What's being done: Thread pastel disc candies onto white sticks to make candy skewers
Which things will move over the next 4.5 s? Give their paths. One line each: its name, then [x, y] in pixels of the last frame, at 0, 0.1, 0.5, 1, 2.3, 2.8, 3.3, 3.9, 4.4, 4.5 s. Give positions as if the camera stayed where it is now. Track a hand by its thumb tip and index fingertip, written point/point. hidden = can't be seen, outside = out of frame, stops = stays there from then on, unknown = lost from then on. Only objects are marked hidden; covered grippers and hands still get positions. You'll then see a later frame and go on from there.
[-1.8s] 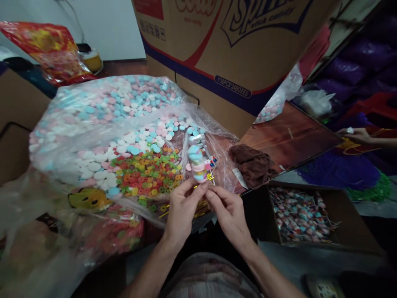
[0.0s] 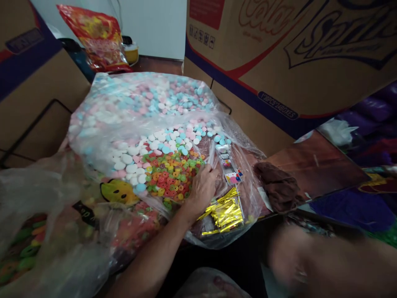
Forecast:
white stick: hidden hidden hidden [261, 186] [231, 170] [202, 193] [218, 185] [237, 184] [244, 209] [240, 205]
clear plastic bag with gold twist ties: [225, 212] [225, 212] [225, 212] [225, 212] [225, 212] [212, 212] [210, 216] [222, 214] [226, 210] [226, 210]
left hand: [214, 175]/[219, 178] [213, 176]/[219, 179] [205, 170]/[209, 170] [201, 180]/[205, 177] [183, 192]/[193, 183] [213, 222]/[217, 223] [214, 231]/[218, 233] [192, 186]/[196, 182] [211, 239]/[211, 241] [211, 240]/[210, 245]

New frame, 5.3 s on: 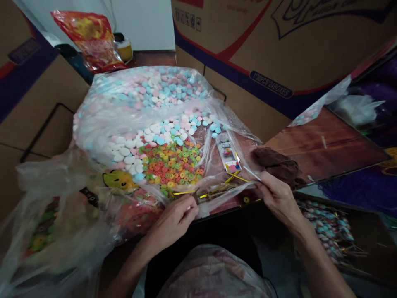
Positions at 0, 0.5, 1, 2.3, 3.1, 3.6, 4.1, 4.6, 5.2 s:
white stick: [250, 171] [246, 181] [248, 188] [210, 168] [206, 161] [206, 158] [210, 157] [201, 166] [203, 166]
pink disc candy: hidden hidden hidden hidden hidden hidden [189, 135] [191, 153] [192, 155]
clear plastic bag with gold twist ties: [222, 190] [221, 199] [206, 205] stops
left hand: [196, 206]/[192, 216] [195, 214]/[191, 222] [217, 182]/[219, 181] [187, 161]/[187, 158] [179, 139]/[184, 133] [181, 140]/[187, 136] [192, 139]/[192, 133] [196, 156]/[192, 148] [197, 159]/[193, 149]
right hand: [258, 182]/[254, 188] [254, 188]/[251, 191] [245, 196]/[247, 199] [219, 174]/[213, 176] [212, 167]/[205, 165] [213, 165]/[207, 166] [215, 163]/[209, 165] [208, 172]/[202, 172] [208, 170]/[201, 170]

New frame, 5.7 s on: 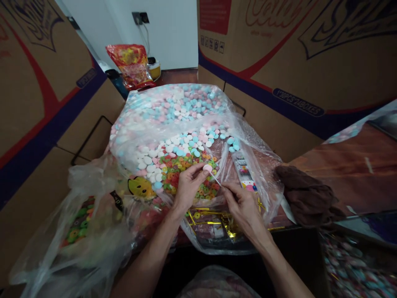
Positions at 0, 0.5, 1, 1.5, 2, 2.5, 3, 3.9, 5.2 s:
white stick: [217, 181] [216, 184] [227, 177] [232, 181] [236, 184] [224, 184] [219, 185] [221, 176] [231, 180]
pink disc candy: [208, 168] [212, 173] [227, 177] [233, 182] [237, 185] [226, 185] [222, 189] [224, 178] [233, 182]
yellow ring candy: hidden hidden hidden hidden hidden [215, 175] [218, 185] [220, 174] [230, 178]
left hand: [209, 170]/[208, 163] [210, 176]/[213, 168] [214, 169]/[219, 164] [218, 172]/[221, 172] [220, 177]/[225, 178] [218, 174]/[217, 170] [221, 183]/[220, 184] [197, 154]/[206, 152] [214, 171]/[219, 163]
right hand: [225, 188]/[217, 188] [219, 188]/[213, 192] [230, 181]/[228, 190] [237, 187]/[233, 192] [240, 192]/[234, 192] [234, 191]/[230, 195] [226, 191]/[222, 197] [228, 181]/[226, 190] [237, 187]/[232, 188]

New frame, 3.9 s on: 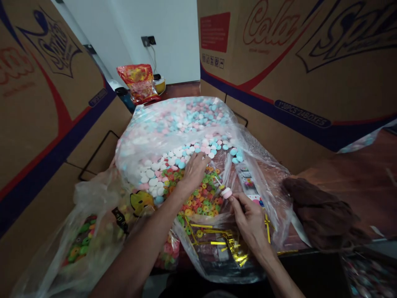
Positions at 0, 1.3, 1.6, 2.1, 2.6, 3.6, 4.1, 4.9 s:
white stick: [225, 190] [235, 195] [230, 195] [222, 199] [223, 201] [234, 195] [238, 199] [229, 200]
pink disc candy: [227, 193] [237, 197] [234, 200] [225, 203] [225, 202] [235, 195] [240, 200] [232, 202]
yellow ring candy: [223, 188] [234, 192] [230, 193] [220, 197] [221, 196] [232, 192] [236, 196] [227, 198]
blue disc candy: hidden hidden [211, 183] [210, 184] [214, 186] [229, 187] [234, 191] [223, 193]
left hand: [200, 166]/[209, 164] [217, 185]/[222, 176] [215, 185]/[213, 180] [212, 188]/[212, 180] [214, 190]/[217, 180] [212, 179]/[217, 171] [217, 186]/[221, 185] [213, 185]/[215, 177]
right hand: [232, 197]/[230, 205] [242, 203]/[236, 204] [239, 206]/[233, 204] [233, 209]/[226, 207] [231, 207]/[226, 213] [238, 198]/[237, 209] [243, 203]/[241, 212] [237, 207]/[231, 206]

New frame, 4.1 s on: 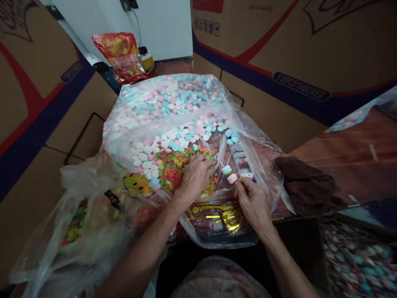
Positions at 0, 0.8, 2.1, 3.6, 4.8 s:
white stick: [231, 178] [222, 179] [216, 174] [229, 170] [226, 176]
pink disc candy: [233, 179] [225, 181] [218, 175] [229, 170] [224, 174]
yellow ring candy: [230, 175] [220, 177] [216, 172] [226, 165] [222, 170]
blue disc candy: [227, 171] [217, 172] [213, 169] [225, 160] [220, 165]
green ring candy: hidden [207, 164] [209, 165] [221, 156] [217, 161]
blue disc candy: hidden hidden hidden [210, 141] [214, 158]
left hand: [211, 167]/[215, 166] [207, 166]/[209, 158] [211, 161]/[204, 160] [208, 144]/[213, 137] [210, 161]/[219, 153]
right hand: [236, 181]/[233, 190] [230, 184]/[224, 184] [223, 177]/[219, 182] [233, 175]/[228, 182] [228, 178]/[224, 180]

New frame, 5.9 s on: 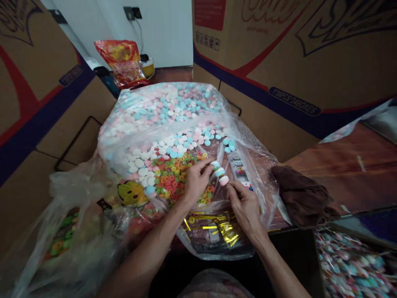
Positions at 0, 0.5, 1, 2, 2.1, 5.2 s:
white stick: [226, 184] [245, 187] [272, 181] [320, 170] stops
pink disc candy: [224, 180] [239, 185] [268, 173] [312, 155] stops
yellow ring candy: [222, 176] [235, 180] [265, 169] [312, 152] stops
blue disc candy: [220, 172] [232, 176] [262, 166] [311, 149] stops
green ring candy: [217, 169] [228, 172] [259, 162] [311, 146] stops
blue disc candy: [215, 166] [224, 170] [255, 160] [310, 144] stops
clear printed candy wrapper: [239, 170] [239, 170] [239, 170] [235, 171] [237, 160] hidden
left hand: [213, 165]/[215, 159] [221, 168]/[220, 160] [201, 156]/[202, 162] [209, 161]/[210, 160] [224, 170]/[223, 163] unknown
right hand: [229, 185]/[222, 185] [253, 192]/[245, 190] unknown

